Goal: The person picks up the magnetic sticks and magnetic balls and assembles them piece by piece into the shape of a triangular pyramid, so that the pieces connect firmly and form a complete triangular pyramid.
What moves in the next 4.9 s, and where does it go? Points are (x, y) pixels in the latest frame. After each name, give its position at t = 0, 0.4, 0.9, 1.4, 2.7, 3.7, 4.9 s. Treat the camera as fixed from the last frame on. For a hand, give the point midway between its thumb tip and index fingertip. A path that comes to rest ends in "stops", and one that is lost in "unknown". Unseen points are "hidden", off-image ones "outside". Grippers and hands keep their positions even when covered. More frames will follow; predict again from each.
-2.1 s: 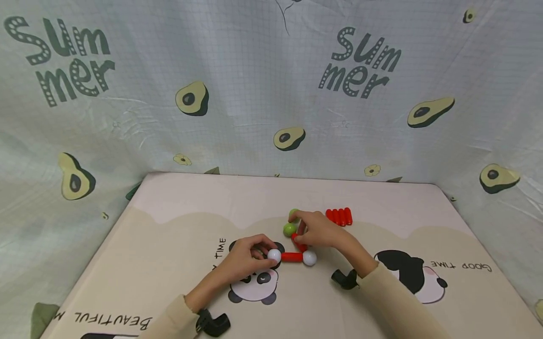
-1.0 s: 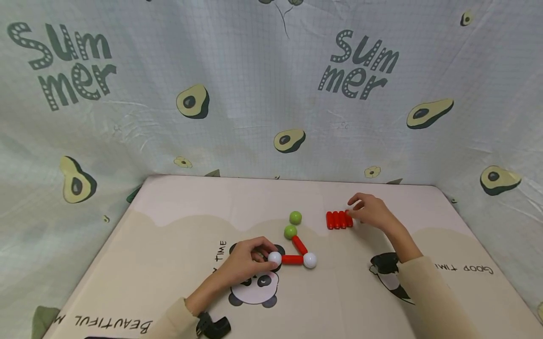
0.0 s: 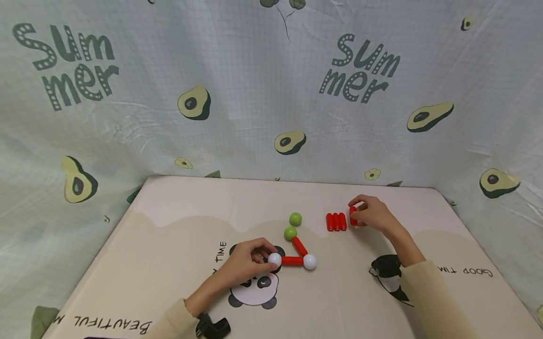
red magnetic stick: (353, 216) (339, 209) (302, 224) (282, 238) (283, 244) stops
right hand: (346, 210) (333, 206) (298, 219) (278, 234) (293, 235) (298, 241) (296, 249)

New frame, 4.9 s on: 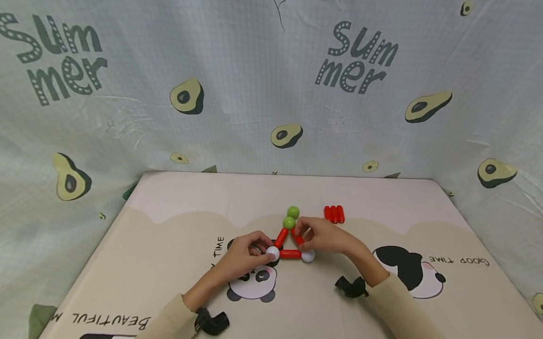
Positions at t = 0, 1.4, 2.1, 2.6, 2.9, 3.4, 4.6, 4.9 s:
red magnetic stick: (340, 214) (340, 214) (340, 214) (341, 214) (342, 214) (343, 207) (294, 241) (295, 243)
right hand: (294, 243) (298, 245) (336, 199) (335, 211) (336, 211) (337, 203) (291, 241) (291, 244)

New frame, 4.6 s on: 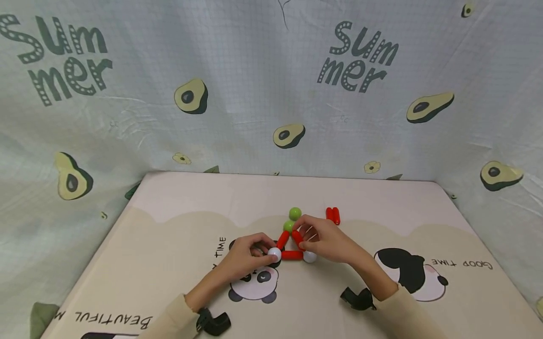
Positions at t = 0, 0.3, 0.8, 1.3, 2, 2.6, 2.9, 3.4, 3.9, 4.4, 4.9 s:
right hand: (294, 239) (294, 241) (295, 241) (297, 240) (296, 241) (305, 230) (317, 220) (337, 214) (340, 217) (337, 219) (334, 219)

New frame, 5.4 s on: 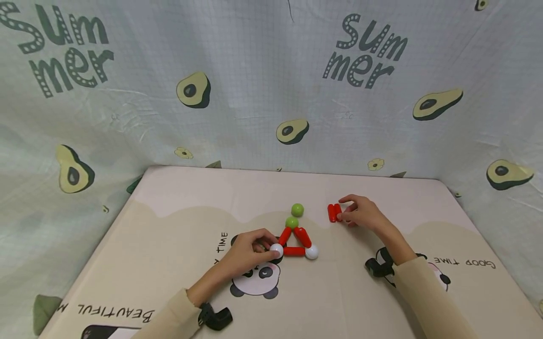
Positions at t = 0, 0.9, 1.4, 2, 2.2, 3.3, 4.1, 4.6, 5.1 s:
red magnetic stick: (338, 212) (340, 213) (336, 213) (334, 214) (332, 213) (312, 222) (306, 223) (297, 219) (291, 211)
right hand: (335, 209) (335, 209) (333, 209) (330, 210) (328, 209) (308, 219) (301, 219) (292, 216) (286, 210)

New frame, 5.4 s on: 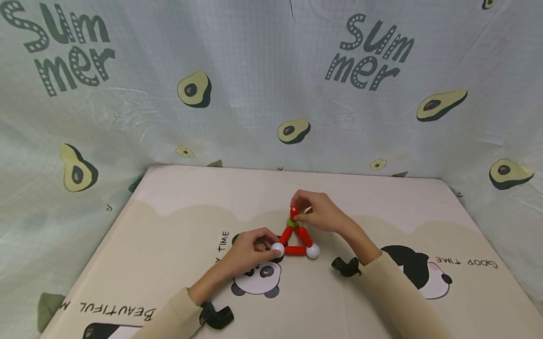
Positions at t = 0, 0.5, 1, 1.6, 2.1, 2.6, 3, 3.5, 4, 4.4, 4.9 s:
red magnetic stick: (322, 209) (322, 209) (322, 209) (322, 209) (318, 213) (318, 208) (299, 224) (285, 241) stops
right hand: (289, 214) (292, 218) (295, 216) (322, 201) (310, 210) (312, 203) (296, 218) (284, 236) (283, 239) (288, 227) (300, 202)

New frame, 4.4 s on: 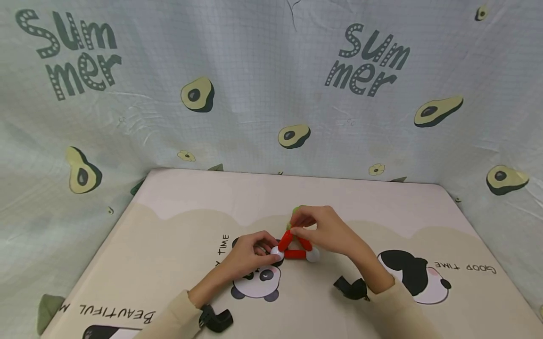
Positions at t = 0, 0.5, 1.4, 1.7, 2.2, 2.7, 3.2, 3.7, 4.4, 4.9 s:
green magnetic ball: (295, 211) (295, 211) (301, 209) (302, 209) (299, 219) (297, 221) (294, 227) stops
right hand: (289, 229) (300, 205) (294, 210) (295, 211) (293, 220) (291, 222) (288, 228) (286, 230) (286, 231) (291, 230)

